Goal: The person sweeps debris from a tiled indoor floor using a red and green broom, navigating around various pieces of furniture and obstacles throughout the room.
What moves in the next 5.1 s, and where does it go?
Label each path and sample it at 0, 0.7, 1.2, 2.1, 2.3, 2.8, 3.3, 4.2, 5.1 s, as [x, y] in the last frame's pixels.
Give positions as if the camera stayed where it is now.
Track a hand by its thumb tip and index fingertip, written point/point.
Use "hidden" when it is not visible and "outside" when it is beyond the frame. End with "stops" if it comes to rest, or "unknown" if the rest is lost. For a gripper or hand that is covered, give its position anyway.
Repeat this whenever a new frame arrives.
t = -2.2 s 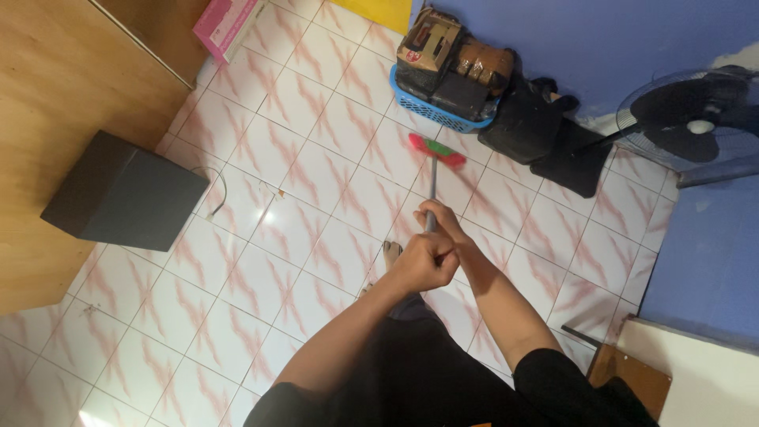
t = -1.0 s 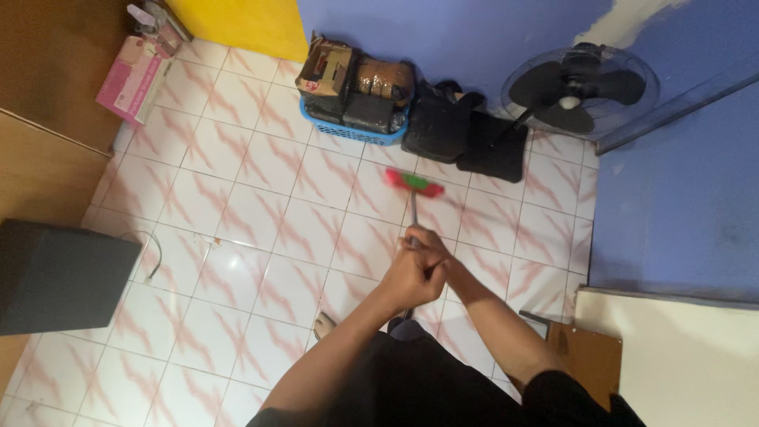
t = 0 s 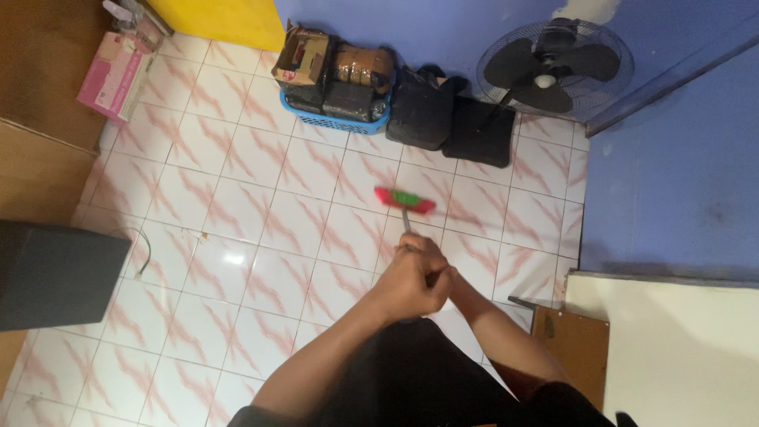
red and green broom with grey handle: [407, 223] [446, 229] [454, 304] [546, 297] [583, 295] [588, 248] [644, 292] [589, 312] [410, 273]
left hand: [447, 275]/[441, 282] [463, 297]/[452, 304] [501, 388]/[477, 396] [635, 368]/[614, 379] [691, 400]/[677, 406] [652, 321]/[642, 325] outside/[732, 412] [703, 384]/[682, 364] [441, 304]/[438, 329]
right hand: [400, 251]/[407, 256] [430, 252]/[434, 253] [434, 317]/[441, 322] [518, 315]/[521, 321] [540, 314]/[547, 318] [558, 273]/[561, 273] [594, 311]/[605, 312] [545, 302]/[539, 277] [388, 290]/[392, 285]

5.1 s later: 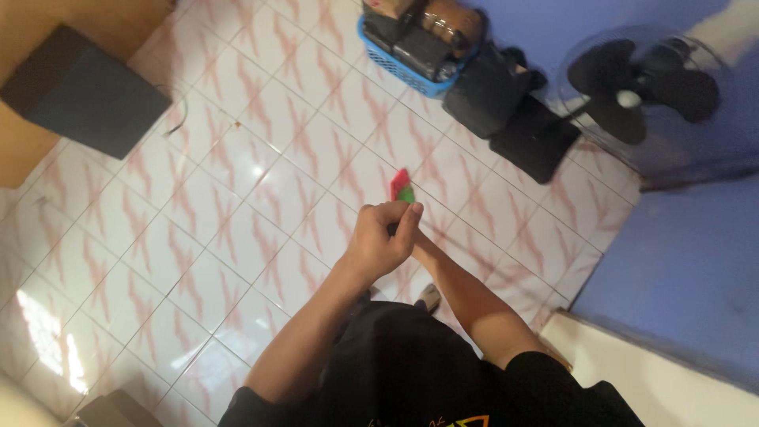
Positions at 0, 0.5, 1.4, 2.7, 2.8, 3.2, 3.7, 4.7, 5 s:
red and green broom with grey handle: [402, 197] [264, 155] [251, 129] [135, 116] [54, 106] outside [71, 130] [233, 169] [185, 178]
left hand: [417, 208]/[403, 233] [276, 163]/[257, 196] [229, 125]/[224, 149] [23, 94]/[23, 120] outside outside outside [146, 142]/[142, 168] [90, 164]/[87, 193]
right hand: [376, 218]/[381, 217] [290, 162]/[290, 173] [289, 151]/[287, 159] [167, 165]/[172, 167] [111, 150]/[118, 155] [80, 141]/[85, 132] [104, 167]/[105, 167] [234, 182]/[239, 185] [201, 200]/[203, 204]

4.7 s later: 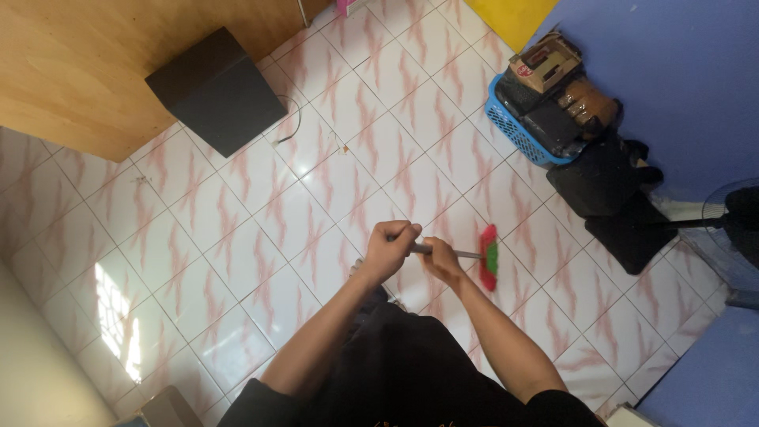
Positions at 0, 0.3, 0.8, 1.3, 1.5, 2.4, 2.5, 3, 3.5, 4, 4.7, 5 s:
red and green broom with grey handle: [458, 253] [413, 253] [347, 255] [451, 336] [426, 330] [396, 385] [430, 408] [418, 392] [314, 327] [451, 404] outside outside
left hand: [418, 226]/[406, 250] [405, 258]/[389, 283] [424, 312]/[396, 336] [407, 316]/[391, 336] [388, 335]/[367, 352] outside [374, 416]/outside outside [357, 425]/outside outside outside outside
right hand: [419, 249]/[422, 252] [377, 257]/[379, 260] [349, 257]/[349, 262] [409, 311]/[415, 315] [390, 313]/[392, 316] [359, 341]/[362, 343] [387, 362]/[394, 360] [384, 354]/[387, 355] [319, 327]/[325, 310] [442, 389]/[432, 371] outside outside

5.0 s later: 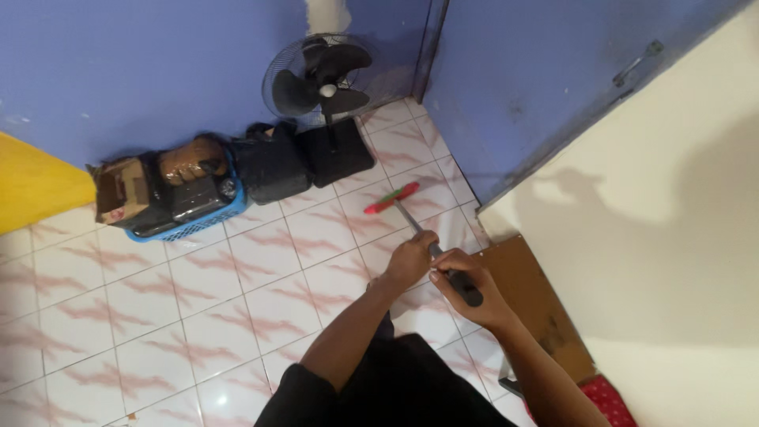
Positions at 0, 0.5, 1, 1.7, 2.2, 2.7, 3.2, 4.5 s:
red and green broom with grey handle: [415, 225] [431, 90] [436, 51] [454, 31] [475, 38] [453, 52] [483, 52] [463, 144]
left hand: [435, 253]/[435, 242] [438, 126]/[445, 119] [445, 95]/[443, 84] [458, 69]/[461, 64] [479, 79]/[486, 75] [449, 93]/[455, 89] [483, 96]/[489, 91] [446, 181]/[459, 183]
right hand: [433, 273]/[441, 265] [459, 113]/[464, 110] [459, 57]/[462, 58] [481, 41]/[486, 40] [509, 36]/[513, 39] [468, 62]/[473, 60] [509, 59]/[514, 62] [444, 168]/[444, 171]

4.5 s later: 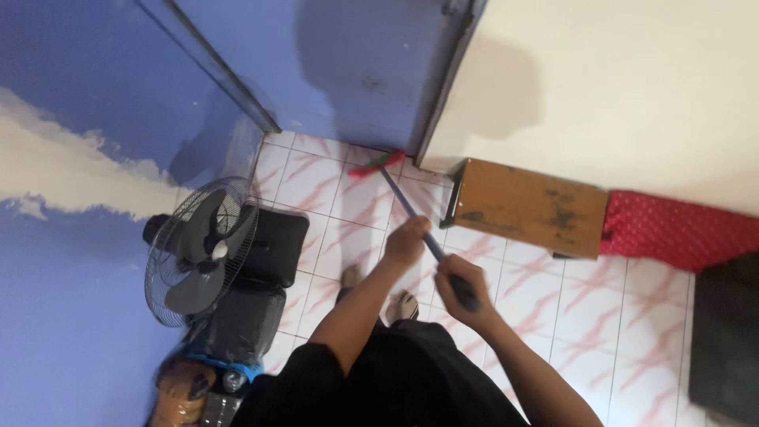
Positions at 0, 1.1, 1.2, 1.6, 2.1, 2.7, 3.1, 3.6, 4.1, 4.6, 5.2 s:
red and green broom with grey handle: [408, 209] [390, 250] [389, 265] [371, 258] [361, 252] [369, 279] [292, 218] [377, 305] outside [425, 412] outside
left hand: [419, 235]/[430, 227] [398, 278]/[402, 279] [400, 293]/[407, 293] [385, 288]/[398, 284] [372, 278]/[383, 276] [390, 306]/[401, 302] [315, 234]/[319, 232] [384, 323]/[395, 322] outside [413, 417]/[424, 417] outside
right hand: [438, 273]/[442, 278] [381, 317]/[381, 324] [391, 333]/[392, 339] [387, 339]/[383, 342] [371, 312]/[369, 321] [415, 360]/[406, 366] [323, 266]/[320, 265] [377, 371]/[373, 376] outside outside outside

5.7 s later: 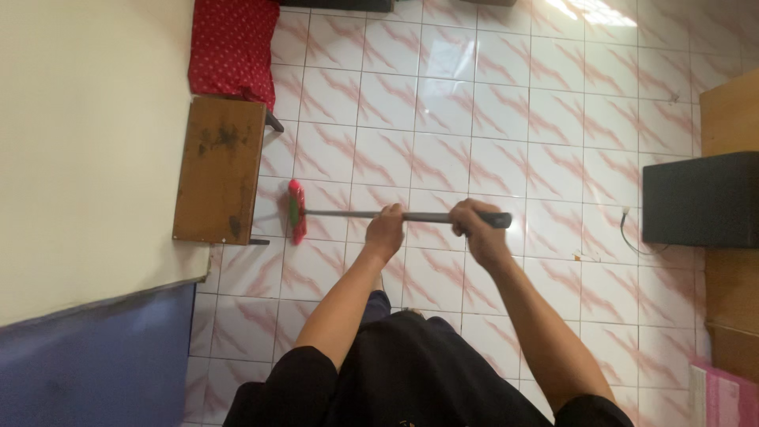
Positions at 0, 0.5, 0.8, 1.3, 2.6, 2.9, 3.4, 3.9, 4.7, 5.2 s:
red and green broom with grey handle: [370, 215] [421, 200] [452, 182] [411, 207] [510, 186] [561, 174] [595, 175] [497, 244] [691, 222] [549, 312]
left hand: [398, 221]/[400, 216] [449, 214]/[449, 211] [474, 195]/[473, 192] [438, 216]/[436, 212] [523, 196]/[519, 192] [569, 189]/[564, 186] [607, 189]/[601, 184] [501, 245]/[499, 240] [689, 223]/[678, 218] [540, 294]/[536, 289]
right hand: [461, 210]/[458, 223] [461, 202]/[465, 217] [487, 196]/[492, 207] [494, 203]/[492, 215] [610, 167]/[615, 181] [627, 173]/[629, 185] [678, 191]/[681, 203] [593, 232]/[598, 243] outside [656, 300]/[657, 308]

